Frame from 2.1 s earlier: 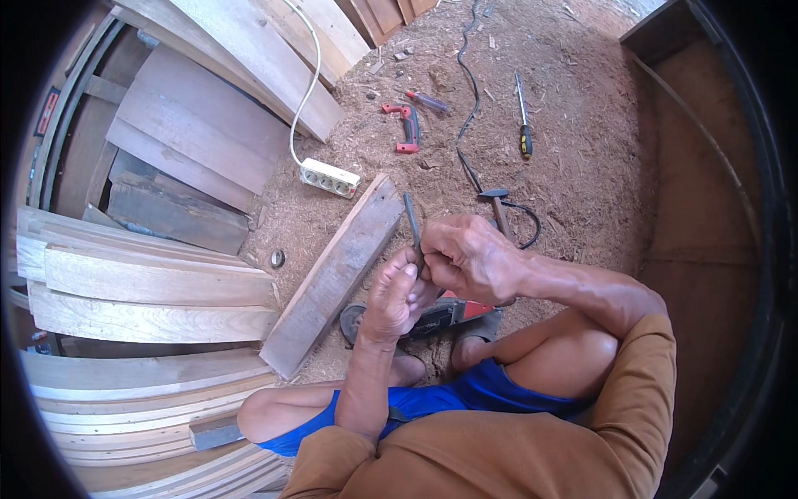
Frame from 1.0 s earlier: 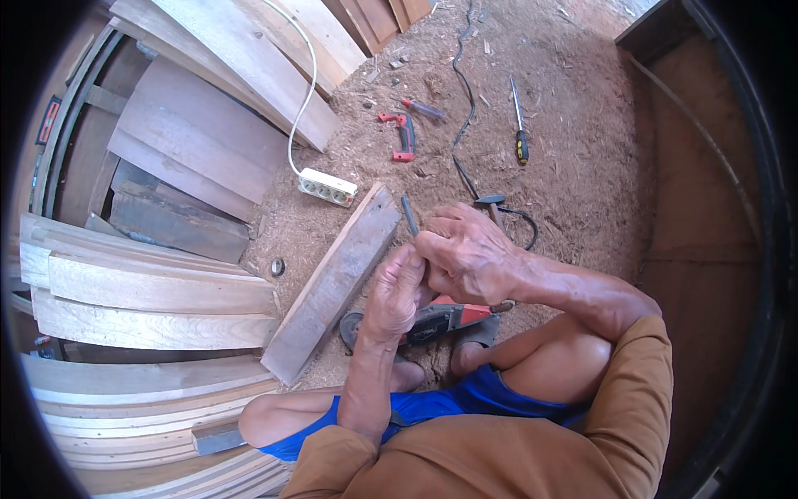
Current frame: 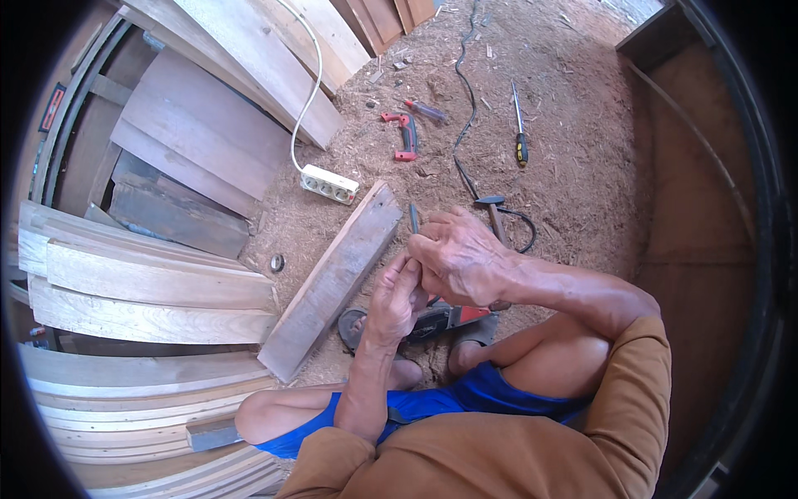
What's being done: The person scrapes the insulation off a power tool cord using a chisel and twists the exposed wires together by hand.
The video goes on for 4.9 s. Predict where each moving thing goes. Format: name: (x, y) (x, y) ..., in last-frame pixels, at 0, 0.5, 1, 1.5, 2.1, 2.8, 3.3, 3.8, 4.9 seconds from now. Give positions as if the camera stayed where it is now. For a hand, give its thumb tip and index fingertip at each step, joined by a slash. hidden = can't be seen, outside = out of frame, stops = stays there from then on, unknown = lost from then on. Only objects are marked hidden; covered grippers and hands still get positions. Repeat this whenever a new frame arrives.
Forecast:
black power tool cord: (416, 230) (393, 268) (419, 265) (413, 258) (414, 251) (422, 263) (410, 267) (400, 274) (404, 268)
left hand: (414, 260)/(432, 250) (381, 272)/(402, 280) (411, 279)/(423, 283) (409, 272)/(413, 279) (407, 259)/(412, 270) (407, 276)/(414, 272) (408, 278)/(403, 278) (413, 270)/(406, 268) (395, 278)/(409, 274)
right hand: (430, 270)/(434, 261) (475, 206)/(481, 208) (416, 245)/(416, 254) (423, 273)/(429, 264) (424, 261)/(434, 251) (422, 248)/(414, 247) (437, 256)/(429, 240) (429, 273)/(429, 260) (428, 267)/(407, 255)

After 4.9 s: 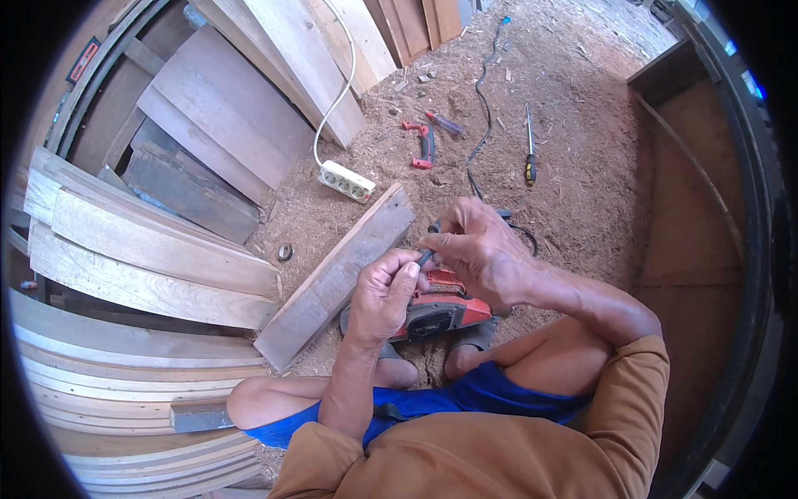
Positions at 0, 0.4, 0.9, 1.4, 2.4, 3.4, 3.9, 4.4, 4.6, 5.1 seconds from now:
black power tool cord: (424, 256) (427, 266) (436, 273) (426, 266) (429, 267) (432, 273) (406, 268) (419, 280) stops
left hand: (414, 265)/(427, 263) (419, 272)/(425, 263) (431, 281)/(433, 274) (415, 269)/(426, 266) (422, 271)/(427, 265) (435, 277)/(438, 276) (422, 297)/(426, 290) (407, 288)/(419, 285) (407, 284)/(421, 283) (401, 286)/(414, 286)
right hand: (446, 257)/(429, 243) (444, 267)/(436, 249) (455, 275)/(441, 266) (453, 261)/(436, 255) (448, 264)/(441, 261) (451, 285)/(453, 272) (434, 298)/(434, 291) (437, 280)/(428, 274) (436, 275)/(427, 275) (426, 279)/(423, 283)

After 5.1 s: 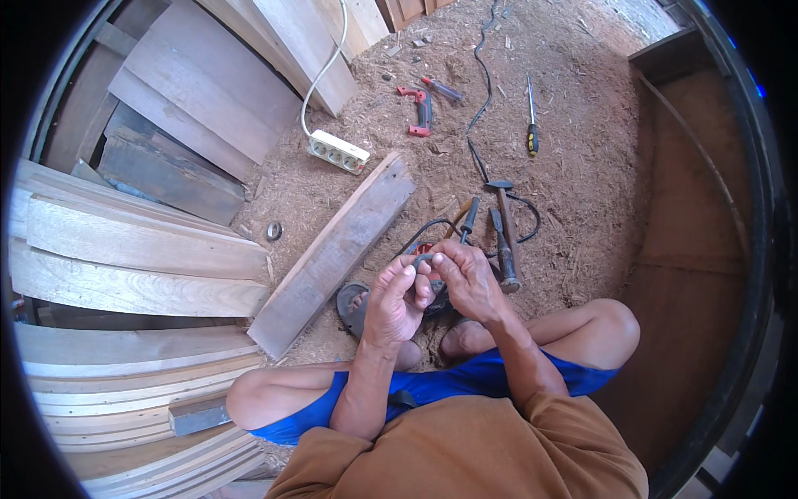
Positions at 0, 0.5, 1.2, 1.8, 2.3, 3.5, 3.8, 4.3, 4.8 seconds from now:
black power tool cord: (424, 258) (423, 265) (415, 256) (423, 270) (422, 253) (396, 232) stops
chisel with dark handle: (504, 248) (504, 248) (504, 248) (504, 248) (499, 230) (423, 288) stops
left hand: (408, 267)/(422, 266) (412, 271)/(423, 276) (417, 280)/(421, 275) (418, 277)/(421, 272) (413, 263)/(424, 259) (402, 251)/(399, 250) (397, 253)/(396, 251) (400, 253)/(398, 251) (404, 251)/(400, 250)
right hand: (435, 258)/(430, 262) (438, 264)/(433, 251) (433, 278)/(430, 268) (435, 270)/(430, 268) (496, 238)/(505, 223) (442, 315)/(435, 270) (440, 318)/(430, 277) stops

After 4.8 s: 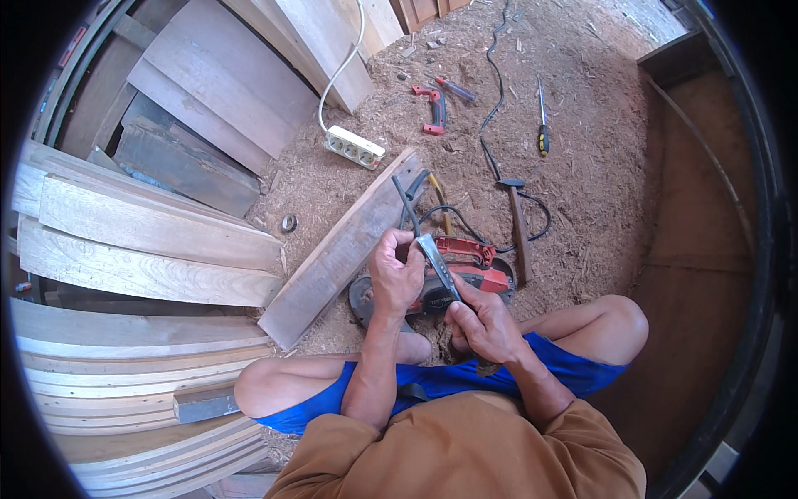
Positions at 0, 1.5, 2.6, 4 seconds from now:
black power tool cord: (415, 225) (427, 255) (440, 266) (432, 251)
chisel with dark handle: (443, 274) (521, 245) stops
left hand: (418, 242)/(415, 241) (424, 260)/(423, 254) (441, 272)/(439, 265) (427, 259)/(428, 254)
right hand: (457, 305)/(446, 267) (463, 249)/(448, 230) (449, 266)/(442, 257) (442, 256)/(439, 244)

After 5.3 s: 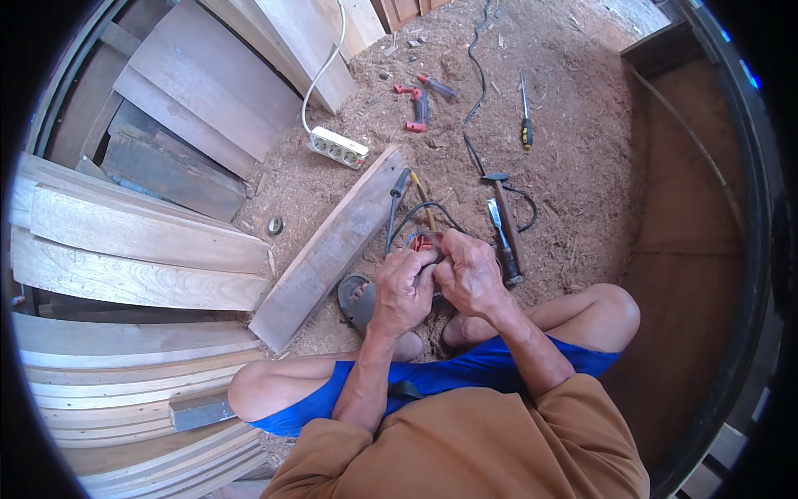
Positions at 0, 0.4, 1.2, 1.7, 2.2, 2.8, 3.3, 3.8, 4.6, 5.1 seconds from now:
black power tool cord: (436, 256) (432, 252) (437, 263) (425, 252) (424, 251) (430, 266) (429, 261) (437, 270) stops
left hand: (431, 266)/(433, 258) (426, 262)/(426, 259) (430, 267)/(428, 260) (415, 258)/(415, 249) (412, 250)/(418, 267) (424, 255)/(432, 262) (402, 248)/(404, 252) (430, 273)/(438, 278) (429, 281)/(431, 274) (429, 283)/(430, 277)
right hand: (444, 260)/(449, 255) (447, 260)/(449, 255) (449, 274)/(446, 259) (438, 256)/(438, 241) (444, 269)/(443, 260) (449, 278)/(448, 270) (451, 273)/(456, 264) (453, 273)/(453, 261) (444, 276)/(441, 259) (443, 279)/(439, 270)

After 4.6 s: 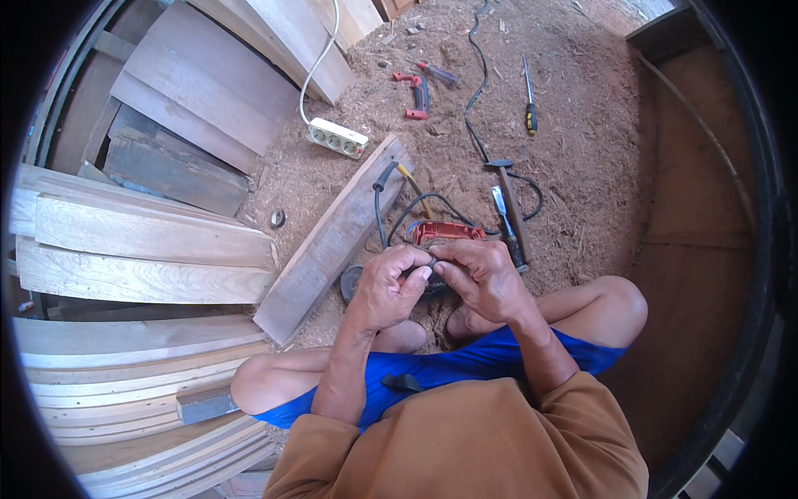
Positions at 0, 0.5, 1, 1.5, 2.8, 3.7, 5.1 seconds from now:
black power tool cord: (431, 259) (432, 263) (424, 261) (431, 272) (422, 257) (418, 245) (418, 245)
left hand: (426, 272)/(429, 266) (427, 275)/(428, 268) (418, 270)/(421, 267) (422, 284)/(423, 281) (416, 267)/(418, 267) (411, 257)/(417, 259) (402, 253)/(415, 253)
right hand: (442, 267)/(438, 249) (441, 271)/(437, 261) (435, 267)/(428, 256) (442, 278)/(433, 271) (432, 262)/(425, 256) (428, 253)/(425, 229) (432, 264)/(437, 252)

